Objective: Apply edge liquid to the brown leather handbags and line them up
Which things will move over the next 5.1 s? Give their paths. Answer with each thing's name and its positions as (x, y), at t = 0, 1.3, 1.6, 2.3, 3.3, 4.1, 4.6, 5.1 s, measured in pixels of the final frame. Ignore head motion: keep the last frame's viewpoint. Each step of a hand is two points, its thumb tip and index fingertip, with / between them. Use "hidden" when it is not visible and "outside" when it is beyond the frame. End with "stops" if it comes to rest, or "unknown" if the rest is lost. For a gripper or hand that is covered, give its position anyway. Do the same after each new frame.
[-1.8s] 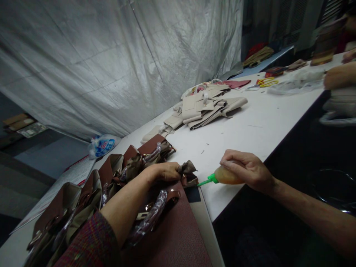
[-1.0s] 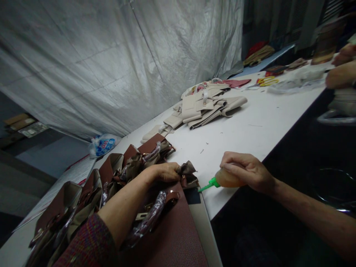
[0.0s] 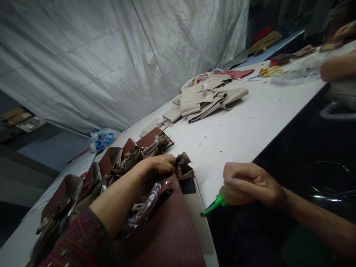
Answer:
amber squeeze bottle with green nozzle: (234, 195) (241, 209) (246, 233) (238, 212) (228, 193) (237, 206) (236, 209) (241, 206)
brown leather handbag: (166, 221) (159, 231) (157, 236) (144, 218) (152, 229) (154, 237) (164, 230) (174, 224)
left hand: (173, 173)/(177, 178) (168, 172)/(172, 176) (166, 171)/(172, 175) (157, 170)/(160, 173) (161, 202)/(159, 213) (152, 217)/(157, 236) unknown
right hand: (230, 177)/(230, 186) (247, 202)/(240, 206) (254, 227)/(247, 234) (244, 211)/(238, 218) (226, 178)/(228, 186) (231, 188)/(235, 199) (238, 193)/(240, 202) (237, 195)/(240, 204)

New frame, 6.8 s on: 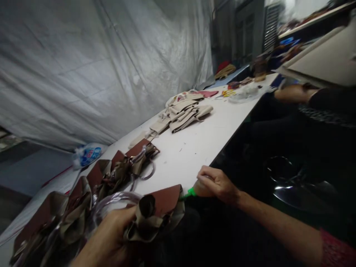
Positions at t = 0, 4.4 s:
amber squeeze bottle with green nozzle: (202, 189) (197, 202)
right hand: (198, 178)/(200, 184) (192, 191)/(196, 200)

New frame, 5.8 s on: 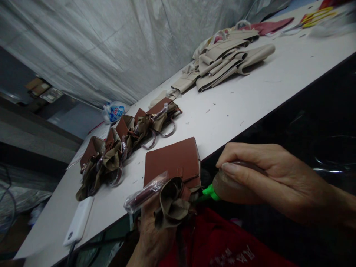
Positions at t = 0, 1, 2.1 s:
amber squeeze bottle with green nozzle: (234, 185) (235, 195) (238, 201)
left hand: (186, 190)/(186, 197) (190, 194)/(185, 207) (186, 195)/(186, 190)
right hand: (226, 165)/(229, 181) (223, 177)/(230, 194) (226, 183)/(229, 199)

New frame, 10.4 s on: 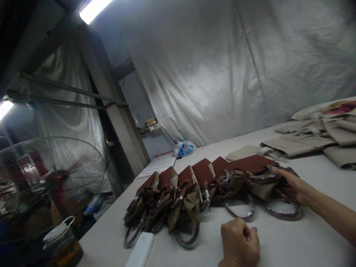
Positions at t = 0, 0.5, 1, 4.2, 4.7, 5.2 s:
brown leather handbag: (260, 173) (273, 189) (307, 233) outside outside (346, 264)
left hand: (250, 234)/(248, 239) (242, 226)/(243, 223) (220, 221)/(216, 212) (216, 239)/(225, 224) (241, 243)/(248, 230) unknown

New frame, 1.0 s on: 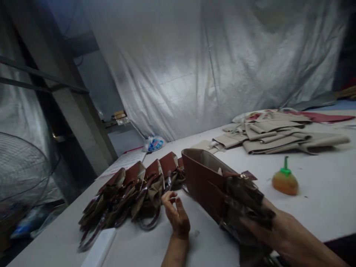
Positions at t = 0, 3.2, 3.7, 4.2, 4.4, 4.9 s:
brown leather handbag: (220, 193) (206, 221) (215, 225) (224, 201) (218, 197) (212, 195)
left hand: (176, 200)/(174, 194) (168, 212)/(176, 200) (185, 210)/(191, 200) unknown

